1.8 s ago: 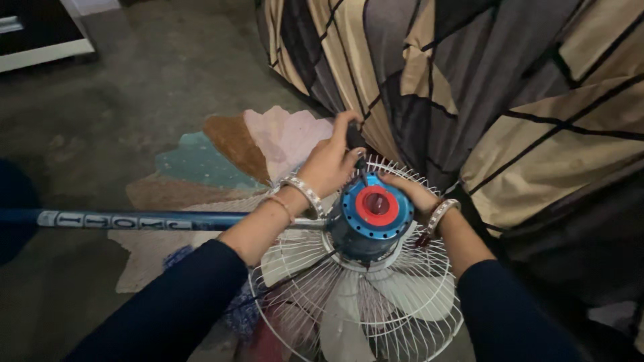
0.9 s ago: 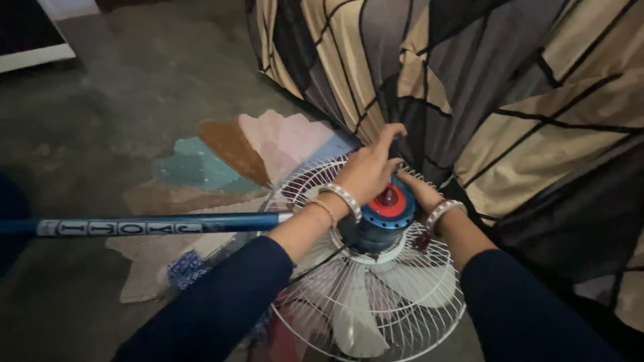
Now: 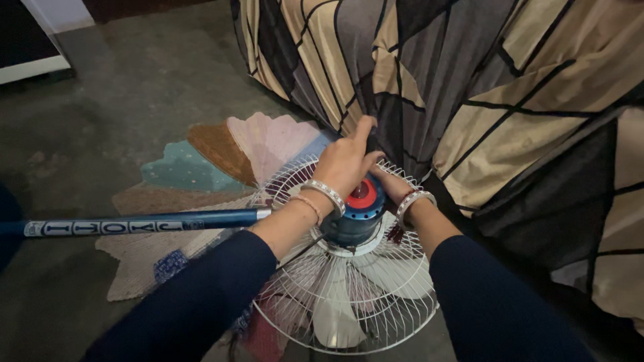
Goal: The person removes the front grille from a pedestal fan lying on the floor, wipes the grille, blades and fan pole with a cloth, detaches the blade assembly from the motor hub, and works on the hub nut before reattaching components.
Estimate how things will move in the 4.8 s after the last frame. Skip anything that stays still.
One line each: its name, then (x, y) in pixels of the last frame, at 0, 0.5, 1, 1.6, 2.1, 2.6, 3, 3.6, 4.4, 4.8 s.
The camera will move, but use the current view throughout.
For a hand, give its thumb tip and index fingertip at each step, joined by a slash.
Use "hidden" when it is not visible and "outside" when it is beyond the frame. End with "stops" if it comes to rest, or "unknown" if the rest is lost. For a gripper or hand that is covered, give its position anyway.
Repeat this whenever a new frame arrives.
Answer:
black-handled screwdriver: (369, 146) (366, 141) (381, 143) (376, 142) (381, 141) (378, 138) (381, 141) (373, 136) (383, 141) (381, 140)
left hand: (380, 153)/(370, 121) (378, 150)/(366, 118) (387, 155)/(381, 122) (381, 152)/(378, 126) (384, 152)/(385, 123) (381, 150)/(380, 112) (377, 154)/(379, 114) (374, 151)/(371, 112) (379, 155)/(388, 121) (379, 154)/(388, 122)
right hand: (370, 164)/(357, 175) (376, 172)/(363, 180) (376, 172)/(365, 177) (375, 173)/(364, 175) (373, 175)/(365, 176) (367, 170)/(369, 167) (368, 172)/(375, 167) (368, 168)/(377, 166) (369, 169)/(370, 168) (369, 171)/(376, 169)

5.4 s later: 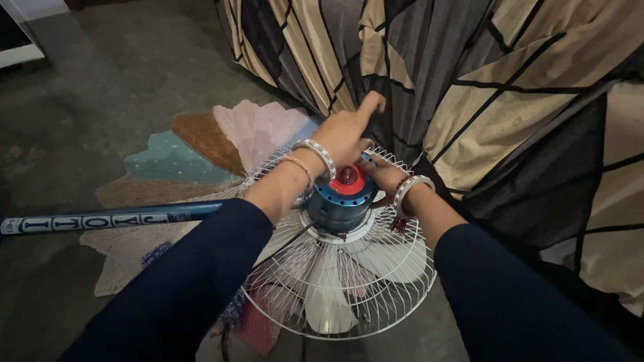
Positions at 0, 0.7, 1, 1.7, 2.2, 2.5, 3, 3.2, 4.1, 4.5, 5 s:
black-handled screwdriver: (371, 126) (371, 127) (366, 123) (375, 125) (363, 125) (366, 127) (373, 130) (374, 130) (373, 124) (385, 126) (380, 121)
left hand: (368, 142)/(377, 106) (368, 146)/(381, 110) (369, 141)/(376, 103) (373, 139)/(382, 108) (362, 138)/(366, 109) (368, 141)/(369, 112) (375, 143)/(381, 113) (375, 143)/(382, 114) (378, 137)/(370, 103) (389, 134)/(382, 117) (389, 130)/(382, 111)

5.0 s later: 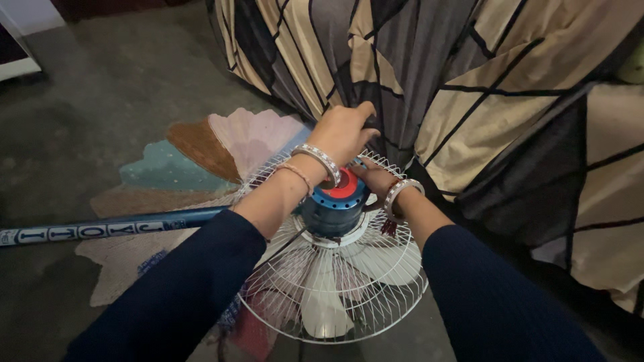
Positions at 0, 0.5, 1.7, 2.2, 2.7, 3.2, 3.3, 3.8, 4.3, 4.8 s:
black-handled screwdriver: (367, 126) (356, 134) (353, 135) (349, 134) (358, 135) (356, 136) (355, 134) (370, 131) (366, 129) (372, 125)
left hand: (376, 133)/(368, 115) (359, 139)/(362, 124) (353, 140)/(361, 125) (349, 140)/(355, 124) (362, 141)/(364, 125) (359, 143)/(364, 127) (360, 140)/(361, 124) (378, 140)/(372, 119) (382, 139)/(369, 117) (372, 131)/(374, 111)
right hand: (349, 164)/(348, 160) (351, 162)/(351, 159) (350, 161)/(353, 159) (354, 163)/(356, 158) (354, 162)/(356, 157) (354, 163)/(355, 158) (354, 163)/(358, 157) (347, 164)/(349, 156) (353, 172)/(356, 156) (356, 157)/(357, 148)

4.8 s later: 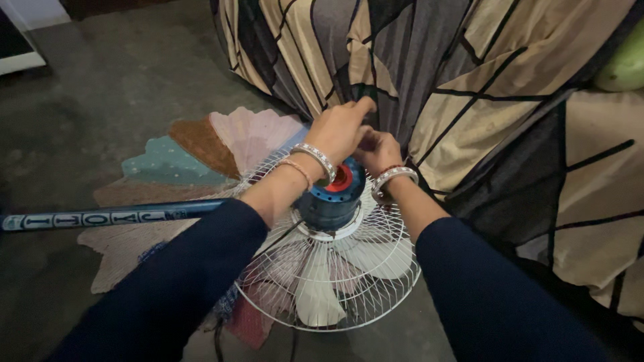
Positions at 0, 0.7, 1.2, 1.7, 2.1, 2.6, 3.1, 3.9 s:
black-handled screwdriver: (366, 121) (354, 123) (357, 123) (355, 126) (355, 124) (362, 125) (347, 119) (359, 119)
left hand: (366, 127)/(368, 107) (362, 125)/(354, 107) (357, 123)/(363, 109) (360, 127)/(367, 113) (361, 132)/(361, 112) (362, 127)/(375, 112) (356, 123)/(351, 108) (365, 124)/(358, 109)

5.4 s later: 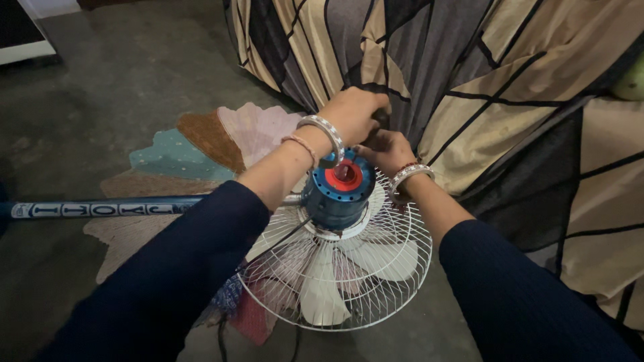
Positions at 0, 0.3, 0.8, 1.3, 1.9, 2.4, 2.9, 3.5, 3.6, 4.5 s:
black-handled screwdriver: (377, 120) (375, 119) (372, 121) (373, 122) (362, 114) (340, 150) (335, 156) (339, 158) stops
left hand: (375, 127)/(385, 112) (381, 126)/(373, 106) (381, 131)/(372, 109) (382, 132)/(370, 112) (369, 122)/(362, 95) (341, 152)/(333, 130) (336, 159)/(334, 133) (339, 162)/(337, 141) stops
right hand: (357, 152)/(368, 151) (355, 155)/(361, 148) (356, 157)/(359, 143) (357, 154)/(359, 141) (351, 161)/(351, 148) (351, 197)/(342, 171) (350, 199)/(340, 172) stops

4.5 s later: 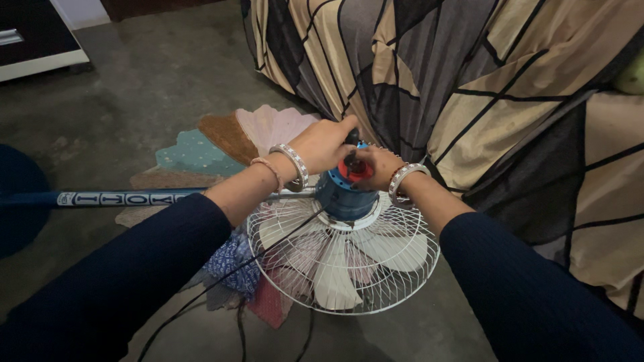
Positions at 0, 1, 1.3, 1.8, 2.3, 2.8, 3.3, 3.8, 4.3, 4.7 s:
black-handled screwdriver: (350, 147) (358, 141) (361, 139) (361, 136) hidden hidden hidden hidden hidden hidden
left hand: (350, 149)/(348, 128) (370, 144)/(359, 128) (363, 148)/(359, 128) (368, 146)/(357, 126) (355, 159)/(360, 145) (366, 143)/(358, 140) (365, 137)/(363, 134) (361, 149)/(362, 145) (371, 142)/(367, 138) (366, 141)/(362, 135)
right hand: (358, 191)/(352, 160) (354, 166)/(350, 148) (355, 162)/(356, 155) (353, 165)/(358, 156) stops

